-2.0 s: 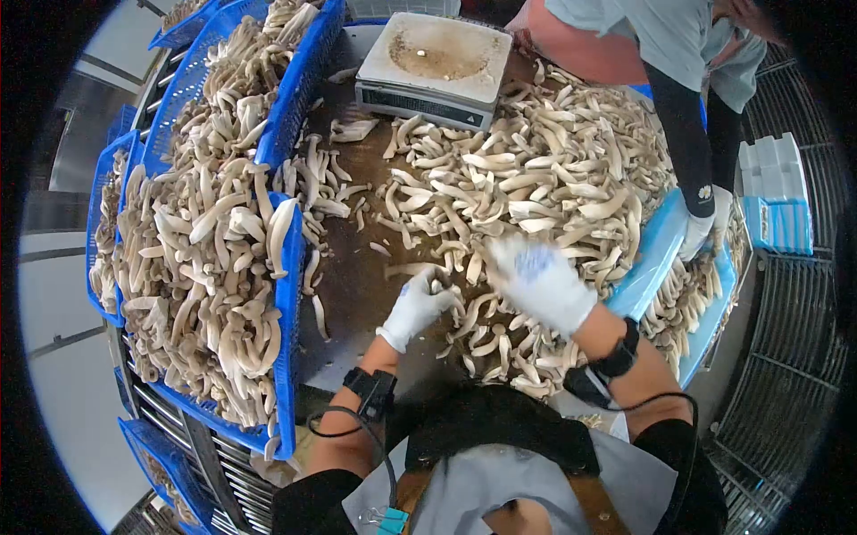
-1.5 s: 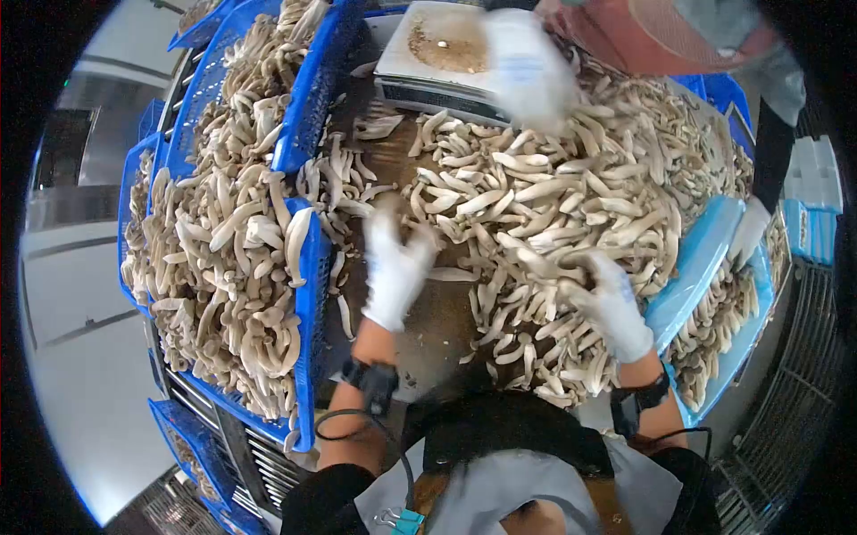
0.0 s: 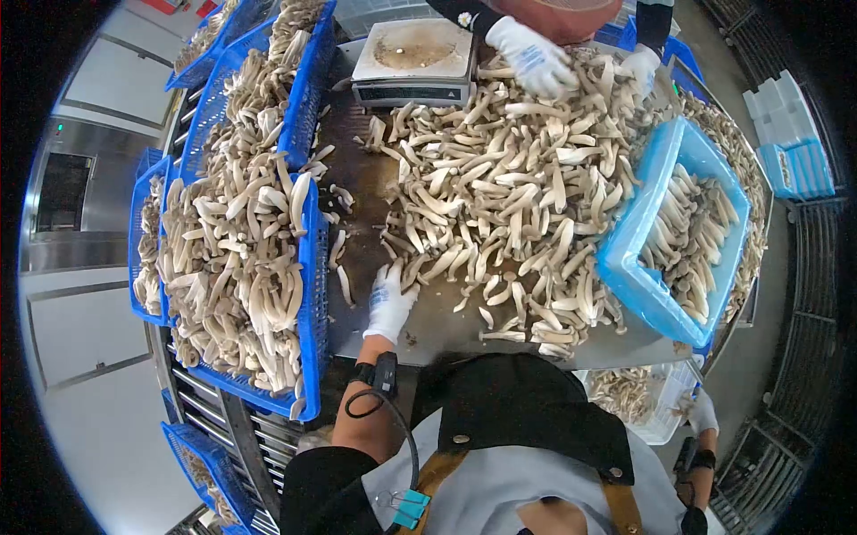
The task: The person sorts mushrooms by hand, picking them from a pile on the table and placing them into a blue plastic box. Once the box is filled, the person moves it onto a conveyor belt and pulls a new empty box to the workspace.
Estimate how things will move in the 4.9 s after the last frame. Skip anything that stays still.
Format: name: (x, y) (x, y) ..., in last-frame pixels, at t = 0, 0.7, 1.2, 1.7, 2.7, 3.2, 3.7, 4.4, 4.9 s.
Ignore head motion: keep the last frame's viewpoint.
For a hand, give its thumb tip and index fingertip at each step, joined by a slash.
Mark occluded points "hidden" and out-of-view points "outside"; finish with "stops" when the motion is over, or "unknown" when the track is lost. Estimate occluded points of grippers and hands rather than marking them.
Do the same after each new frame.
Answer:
bunch of pale mushrooms: hidden (501, 304) (512, 302) (549, 295) (715, 269) (699, 273) stops
bunch of long-stemmed mushrooms: hidden hidden hidden hidden hidden hidden hidden (568, 300) (570, 329)
left hand: (416, 286)/(400, 262) (511, 321)/(512, 300) (513, 318)/(497, 289) (550, 323)/(541, 299) (532, 279)/(517, 258) (500, 354)/(480, 308) (482, 270)/(484, 228) (557, 281)/(551, 272) (567, 291)/(553, 259)
right hand: (683, 400)/(688, 392) (526, 315)/(522, 300) (543, 328)/(546, 312) (551, 314)/(553, 288) (698, 282)/(717, 257) (633, 359)/(624, 350) (576, 315)/(576, 310) (566, 295)/(563, 279) (577, 311)/(574, 301)

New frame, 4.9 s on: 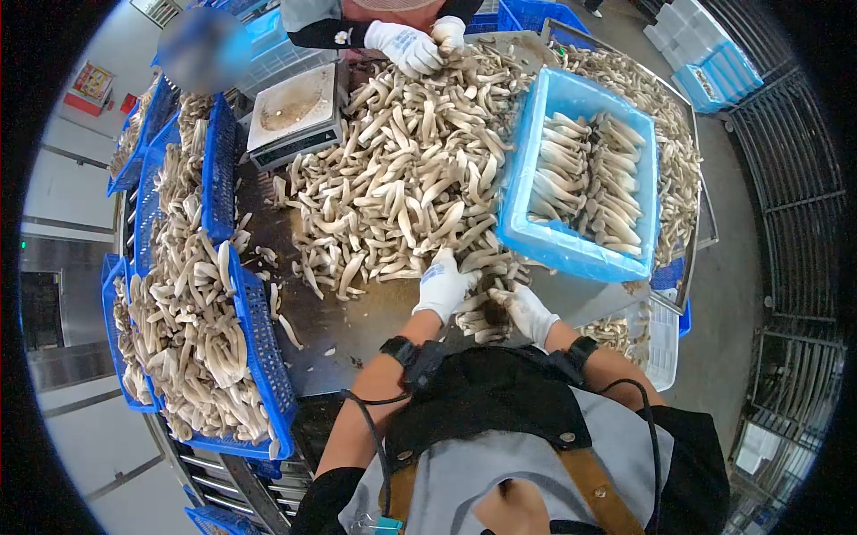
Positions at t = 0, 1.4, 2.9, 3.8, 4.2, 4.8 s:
bunch of long-stemmed mushrooms: (495, 308) (492, 261) (453, 213) (461, 318) (470, 315) (527, 303)
left hand: (473, 272)/(453, 249) (385, 269)/(403, 267) (417, 297)/(400, 277) (407, 280)/(398, 266) (423, 244)/(413, 223) (413, 202)/(416, 189)
right hand: (495, 288)/(490, 280) (485, 239)/(475, 237) (455, 233)/(451, 214) (449, 316)/(448, 329) (462, 314)/(461, 331) (522, 302)/(519, 323)

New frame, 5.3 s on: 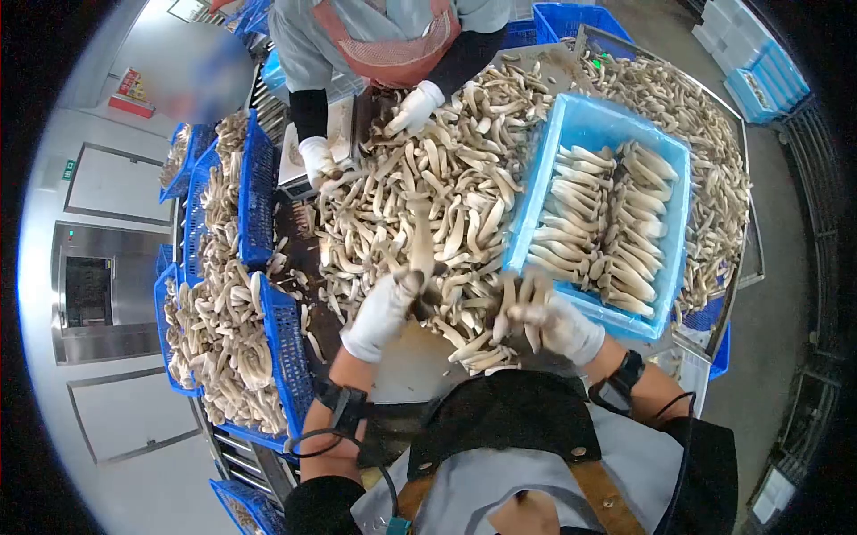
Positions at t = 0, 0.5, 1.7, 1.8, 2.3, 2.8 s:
bunch of long-stemmed mushrooms: (522, 305) (554, 319) (622, 254) (618, 247) hidden hidden
pale mushroom with dark cap: (422, 261) (539, 348) (622, 254) (618, 247) hidden hidden
left hand: (416, 277)/(435, 277) (533, 335)/(546, 359) (428, 369)/(447, 357) (413, 381)/(430, 366) (308, 469)/(320, 456) (317, 524)/(320, 514)
right hand: (521, 306)/(509, 316) (555, 317)/(527, 292) (627, 276)/(638, 242) (632, 274)/(642, 239) (349, 389)/(337, 344) (276, 511)/(264, 503)

